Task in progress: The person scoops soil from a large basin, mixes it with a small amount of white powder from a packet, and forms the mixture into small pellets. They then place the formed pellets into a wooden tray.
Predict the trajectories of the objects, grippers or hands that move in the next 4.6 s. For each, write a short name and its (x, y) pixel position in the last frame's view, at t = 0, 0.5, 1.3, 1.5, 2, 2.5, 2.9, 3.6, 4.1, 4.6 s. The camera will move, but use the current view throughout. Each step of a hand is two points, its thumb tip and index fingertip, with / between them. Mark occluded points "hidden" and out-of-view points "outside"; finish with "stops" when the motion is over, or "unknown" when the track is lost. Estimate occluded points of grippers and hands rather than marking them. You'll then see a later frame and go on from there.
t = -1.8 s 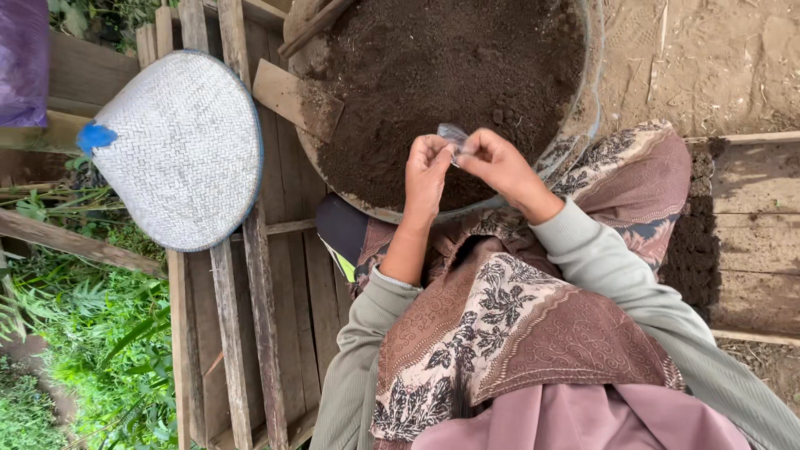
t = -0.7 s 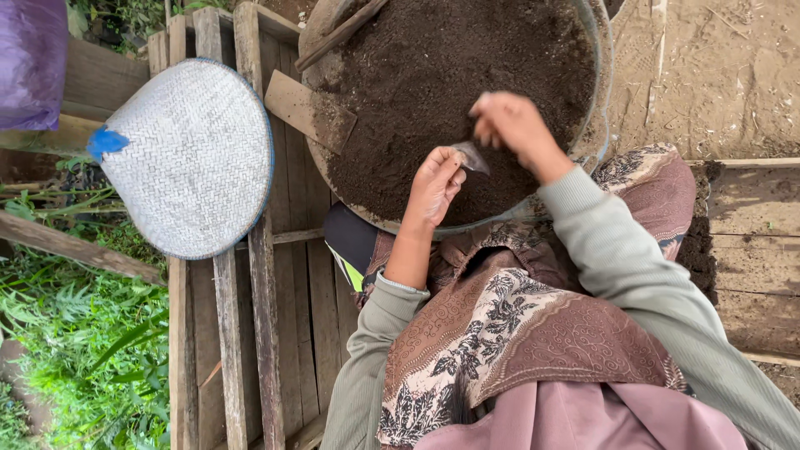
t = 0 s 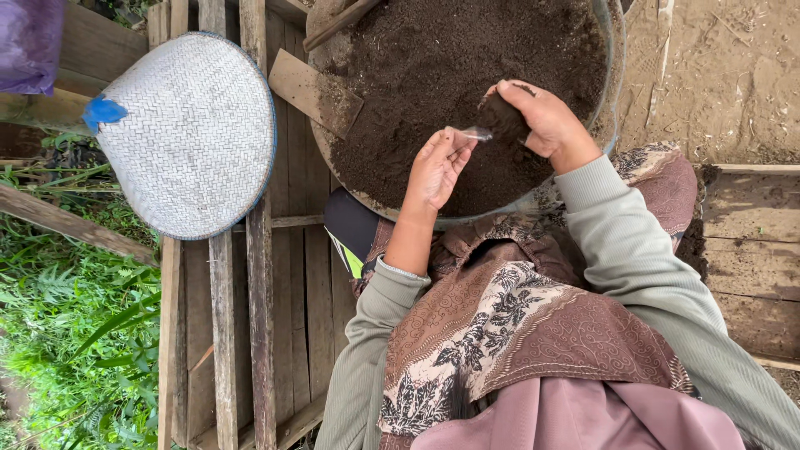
small clear plastic bag: (471, 134) (457, 145) (456, 154) (451, 151) (469, 163) (544, 198) (736, 206) hidden hidden hidden
left hand: (451, 133)/(460, 138) (460, 149)/(461, 145) (437, 145)/(448, 139) (440, 139)/(460, 137) (456, 145)/(464, 153) (528, 165)/(538, 185) (564, 199)/(546, 163) (578, 197)/(566, 162) (529, 294)/(518, 258) (491, 224)/(492, 213)
right hand: (500, 86)/(490, 100) (484, 132)/(492, 123) (466, 142)/(460, 135) (470, 177)/(478, 142) (475, 175)/(470, 144) (573, 209)/(556, 186) (733, 202)/(738, 202) (702, 181)/(719, 181) (660, 235)/(638, 220) (467, 243)/(469, 242)

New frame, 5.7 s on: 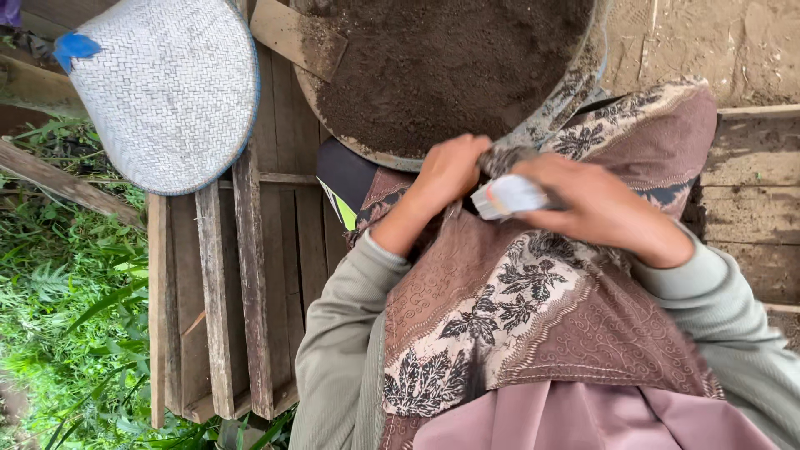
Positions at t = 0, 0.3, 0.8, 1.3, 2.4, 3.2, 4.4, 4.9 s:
rubber-banded bundle of plastic bags: (509, 196) (507, 120) (439, 90) (457, 73) (356, 14) stops
thin white stack of plastic bags: hidden hidden hidden hidden (414, 64) (394, 78) (392, 88) (392, 88)
left hand: (479, 172)/(489, 156) (458, 129)/(474, 114) (400, 43)/(461, 42) (426, 48)/(458, 30) (405, 48)/(412, 53) (374, 69)/(375, 68) (434, 63)/(446, 67) (441, 62)/(452, 61)
right hand: (524, 212)/(508, 172) (530, 98)/(518, 75) (474, 68)/(480, 52) (459, 81)/(467, 58) (429, 66)/(421, 52) (425, 149)/(416, 132) (467, 69)/(466, 69) (474, 59)/(475, 53)

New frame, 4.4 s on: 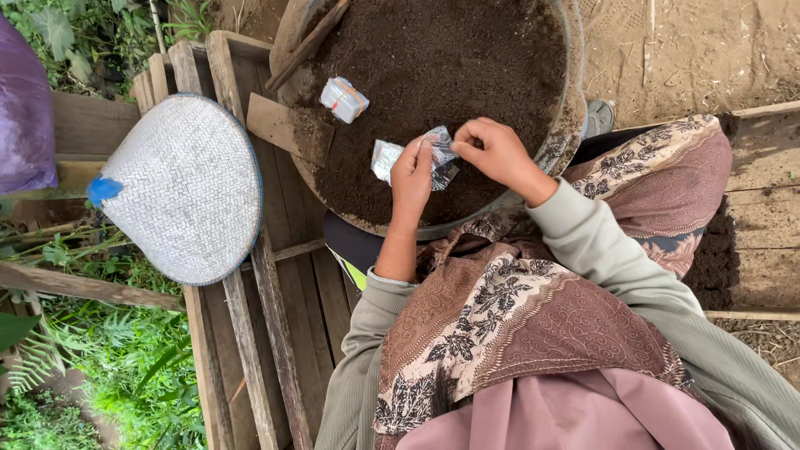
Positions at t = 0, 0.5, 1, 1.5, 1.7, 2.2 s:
right hand: (456, 143)/(455, 143) (461, 135)/(461, 127) (461, 140)/(450, 133) (456, 143)/(451, 138) (453, 141)/(444, 137) (475, 127)/(476, 101)

